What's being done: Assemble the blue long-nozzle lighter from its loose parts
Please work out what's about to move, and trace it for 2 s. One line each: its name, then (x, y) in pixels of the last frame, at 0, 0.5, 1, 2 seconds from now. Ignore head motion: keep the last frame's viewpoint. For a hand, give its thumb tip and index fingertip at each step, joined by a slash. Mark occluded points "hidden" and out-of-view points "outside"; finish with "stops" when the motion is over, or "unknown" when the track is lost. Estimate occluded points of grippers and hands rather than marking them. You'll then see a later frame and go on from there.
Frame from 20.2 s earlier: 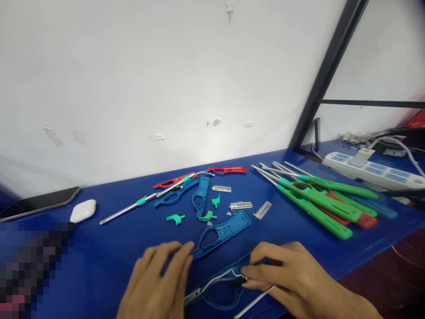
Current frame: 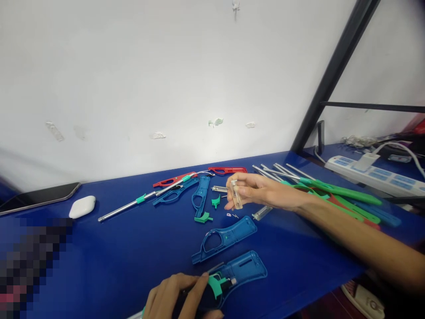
clear fuel tank: (236, 195) (234, 204) (235, 218) (225, 231)
right hand: (231, 189)/(229, 192) (225, 214)/(231, 217) (212, 240)/(227, 238) (218, 241)/(204, 233)

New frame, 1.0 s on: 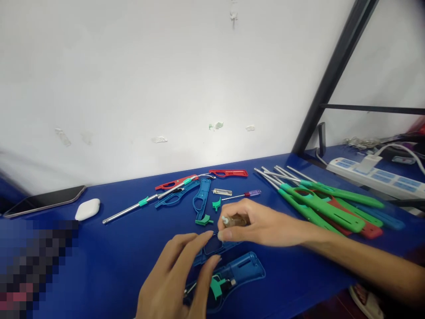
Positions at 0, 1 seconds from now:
clear fuel tank: (234, 221) (225, 233)
left hand: (214, 251)/(214, 234) (211, 235)/(214, 246)
right hand: (211, 243)/(226, 241) (218, 243)/(204, 235)

